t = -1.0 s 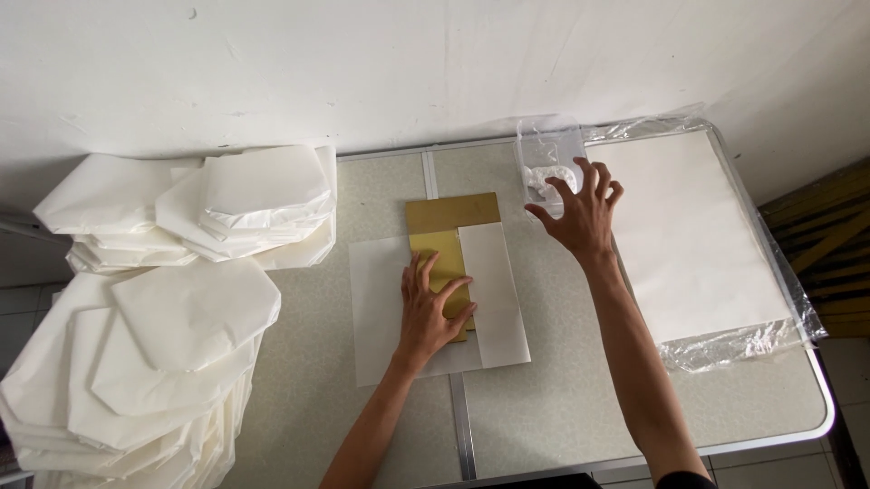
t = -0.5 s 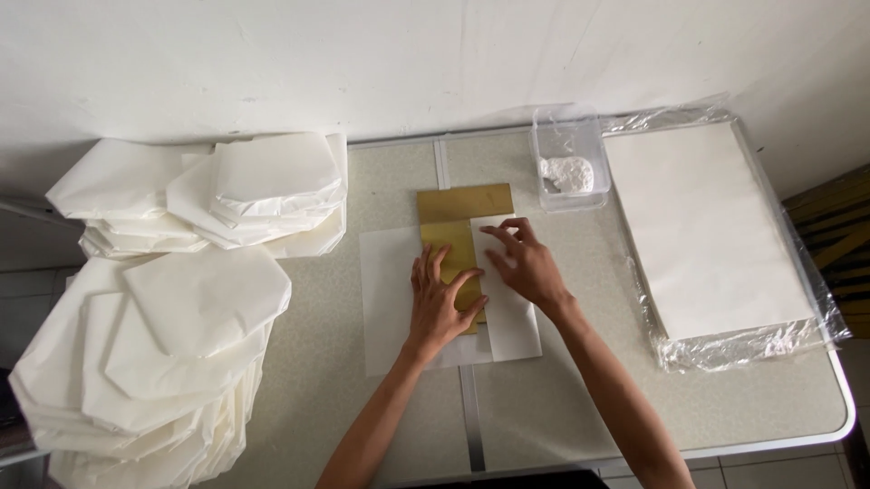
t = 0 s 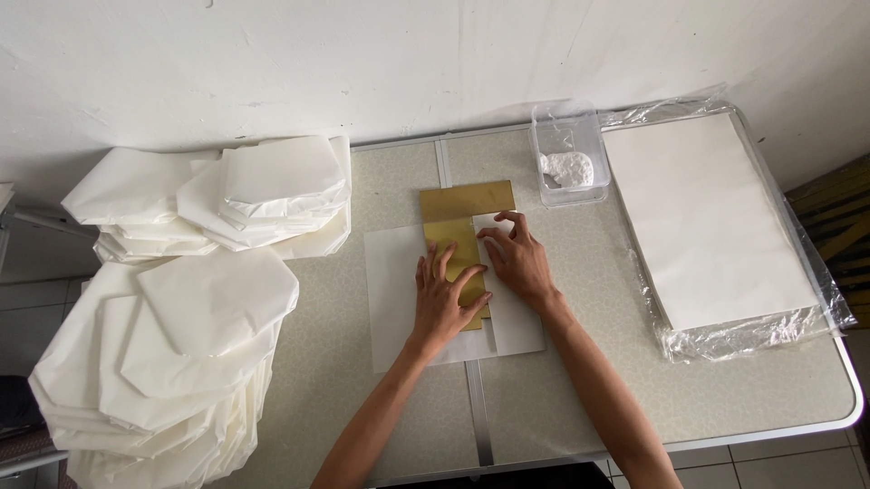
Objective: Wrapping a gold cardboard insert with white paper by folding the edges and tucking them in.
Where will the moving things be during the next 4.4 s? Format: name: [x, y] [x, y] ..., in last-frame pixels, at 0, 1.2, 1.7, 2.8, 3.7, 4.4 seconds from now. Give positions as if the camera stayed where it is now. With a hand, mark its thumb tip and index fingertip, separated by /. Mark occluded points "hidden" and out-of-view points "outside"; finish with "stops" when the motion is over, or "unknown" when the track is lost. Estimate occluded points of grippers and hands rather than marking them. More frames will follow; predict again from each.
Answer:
right hand: [489, 244]/[481, 234] [508, 246]/[477, 222] [503, 245]/[476, 239] [506, 248]/[478, 233] [504, 248]/[474, 214] [504, 250]/[479, 216]

